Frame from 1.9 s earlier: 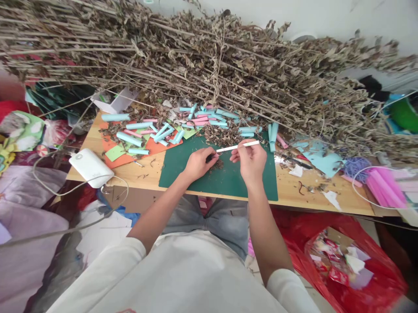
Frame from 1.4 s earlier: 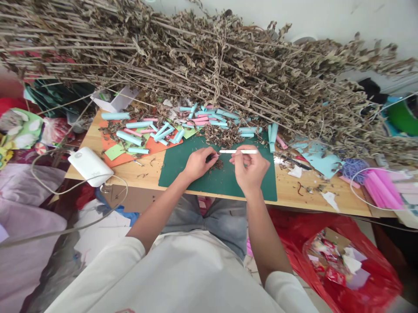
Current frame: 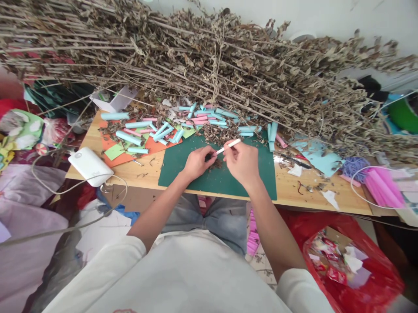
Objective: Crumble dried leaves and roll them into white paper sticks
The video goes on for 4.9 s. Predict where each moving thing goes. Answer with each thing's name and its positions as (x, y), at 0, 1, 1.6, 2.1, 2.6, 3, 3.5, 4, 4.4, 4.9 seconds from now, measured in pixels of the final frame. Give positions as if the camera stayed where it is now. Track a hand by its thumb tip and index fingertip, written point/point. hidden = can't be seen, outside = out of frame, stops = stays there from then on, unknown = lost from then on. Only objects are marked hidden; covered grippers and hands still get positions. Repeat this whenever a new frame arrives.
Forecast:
white pen-like stick: (228, 146) (222, 145) (223, 145) (220, 145) (225, 145) (224, 146) (224, 144) (222, 144) (223, 145) (247, 143)
right hand: (224, 147)/(222, 150) (223, 145)/(221, 149) (221, 145)/(219, 149) (220, 145)/(218, 148) (221, 146)/(218, 149) (223, 146)/(220, 149) (220, 146)/(217, 149) (221, 145)/(218, 148) (222, 145)/(218, 149) (243, 143)/(237, 145)

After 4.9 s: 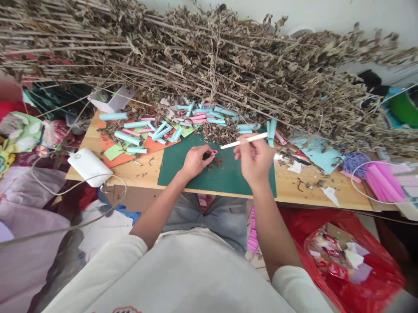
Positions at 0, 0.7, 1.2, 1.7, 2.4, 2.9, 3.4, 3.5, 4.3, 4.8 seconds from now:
white pen-like stick: (244, 141) (240, 160) (242, 156) stops
pink paper tube: (214, 152) (199, 140) (195, 139) (193, 145) stops
left hand: (213, 156)/(212, 156) (200, 142)/(202, 140) (195, 141)/(197, 142) (196, 148)/(197, 139) (219, 161)/(221, 154) (220, 158)/(218, 155) (216, 158)/(217, 155) (217, 158)/(219, 155) (211, 160)/(217, 157) (211, 162)/(212, 163)
right hand: (240, 141)/(234, 143) (239, 152)/(242, 160) (222, 160)/(222, 155) (219, 161)/(218, 157) (223, 157)/(221, 155) (223, 158)/(222, 155) (224, 158)/(222, 155) (222, 158)/(219, 156) (225, 161)/(220, 155) (222, 161)/(216, 159)

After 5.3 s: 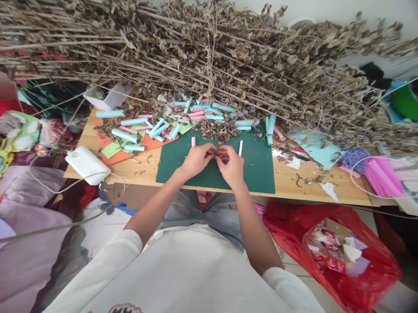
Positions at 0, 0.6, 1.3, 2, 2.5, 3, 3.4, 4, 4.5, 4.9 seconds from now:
pink paper tube: (193, 143) (197, 142) (201, 140) (210, 151) stops
small clump of dried leaf bits: (216, 153) (219, 153) (221, 148) (224, 145) (212, 150) stops
left hand: (212, 156)/(217, 152) (208, 145)/(211, 145) (202, 142)/(203, 141) (212, 153)/(212, 151) stops
right hand: (217, 157)/(217, 149) (227, 155)/(222, 152) (226, 151)/(221, 146) (224, 146)/(224, 143) (215, 151)/(212, 151) (214, 150)/(215, 144) (213, 152)/(209, 152) (213, 152)/(210, 153) (214, 150)/(213, 148) (217, 152)/(214, 150)

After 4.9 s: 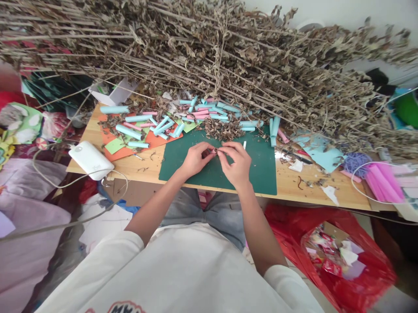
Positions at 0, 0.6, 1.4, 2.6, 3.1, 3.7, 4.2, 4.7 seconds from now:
right hand: (222, 152)/(219, 150) (223, 154)/(218, 149) (230, 147)/(226, 146) (216, 150)/(214, 151) (212, 148)/(214, 145) (213, 151)/(214, 146) (219, 149)/(215, 149) (218, 152)/(216, 148)

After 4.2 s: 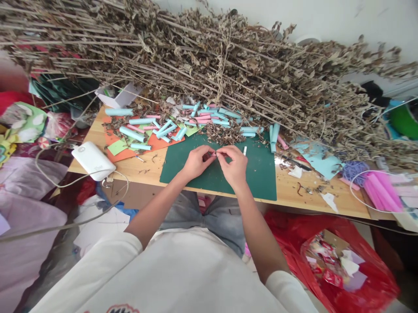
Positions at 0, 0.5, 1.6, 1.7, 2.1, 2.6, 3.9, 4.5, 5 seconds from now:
right hand: (220, 153)/(216, 153) (219, 156)/(217, 152) (232, 153)/(228, 152) (229, 158)/(228, 154) (226, 159)/(221, 159) (229, 157)/(225, 156) (216, 155)/(214, 154) stops

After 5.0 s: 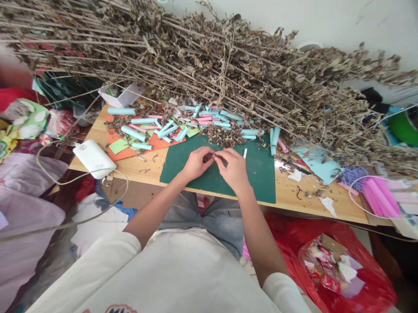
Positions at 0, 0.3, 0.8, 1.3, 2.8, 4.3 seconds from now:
white pen-like stick: (245, 156) (245, 156) (245, 156) (245, 156) (238, 150) (226, 145)
right hand: (218, 157)/(214, 156) (220, 155)/(215, 156) (216, 158)/(213, 155) (219, 154)/(216, 154) (233, 150)/(232, 151) (224, 147)/(222, 147)

